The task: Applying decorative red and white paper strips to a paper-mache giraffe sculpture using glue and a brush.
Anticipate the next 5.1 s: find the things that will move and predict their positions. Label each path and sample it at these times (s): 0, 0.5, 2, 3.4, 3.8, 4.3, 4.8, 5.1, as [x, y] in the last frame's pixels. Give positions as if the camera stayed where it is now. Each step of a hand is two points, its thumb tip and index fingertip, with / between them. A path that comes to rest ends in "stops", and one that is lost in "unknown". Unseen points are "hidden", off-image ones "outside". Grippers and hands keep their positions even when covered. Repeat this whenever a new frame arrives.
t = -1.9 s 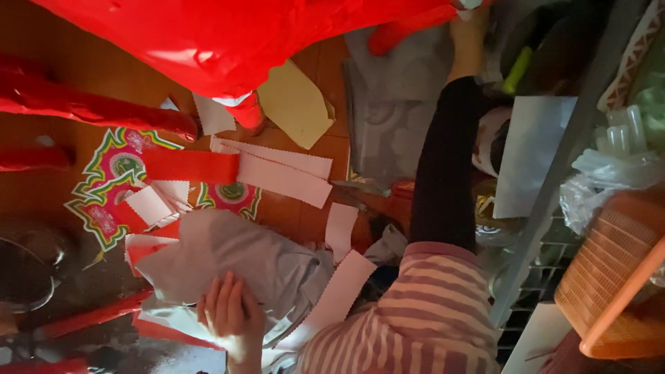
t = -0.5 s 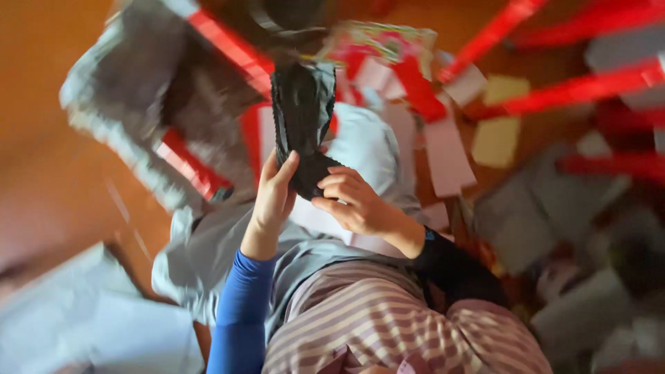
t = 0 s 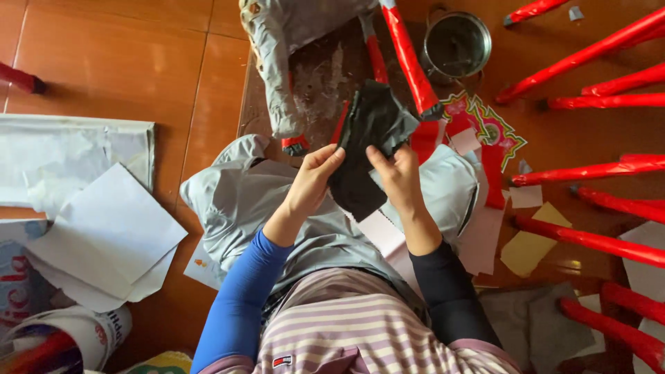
black paper sheet: [369, 145] [338, 142] [373, 122] [644, 227] [650, 294] [620, 338] outside outside
left hand: [343, 154]/[355, 149] [338, 161]/[345, 155] [329, 146]/[332, 156] [430, 207]/[444, 191] [424, 228]/[448, 216] [420, 230]/[444, 217] [414, 232]/[437, 219] [411, 231]/[434, 218]
right hand: [372, 147]/[374, 138] [372, 153]/[374, 168] [350, 176]/[352, 164] [542, 197]/[539, 191] [524, 231]/[542, 230] [550, 308]/[539, 298] outside/[568, 371] [558, 331]/[550, 329]

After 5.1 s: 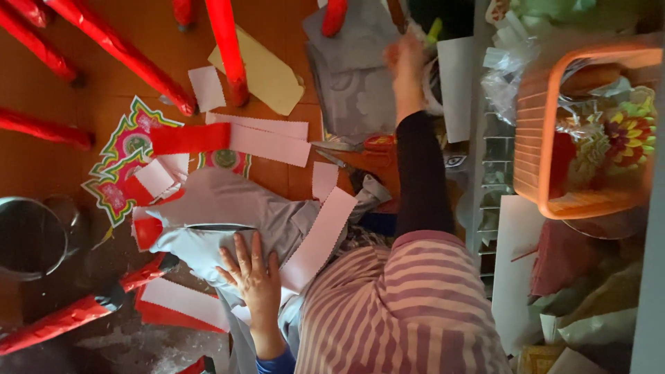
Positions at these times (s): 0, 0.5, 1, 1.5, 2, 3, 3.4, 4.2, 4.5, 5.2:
unfinished grey paper-mache giraffe with red legs: [52, 324] [52, 324] [52, 324] [52, 324] [52, 324] [52, 324] [52, 324] [71, 350] outside outside
red paper-mache animal sculpture: [223, 44] [223, 44] [238, 62] [172, 77] [186, 85] [97, 343] stops
left hand: [273, 254]/[256, 234] [278, 254]/[261, 233] [282, 253]/[265, 232] [281, 252]/[264, 233] [281, 252]/[264, 232] [223, 280]/[221, 272] [222, 323]/[230, 319] outside outside outside
right hand: [403, 32]/[401, 39] [285, 73]/[284, 67] [246, 33]/outside [201, 2]/outside [217, 3]/outside [237, 125]/[233, 119] [133, 233]/[125, 229] outside outside outside

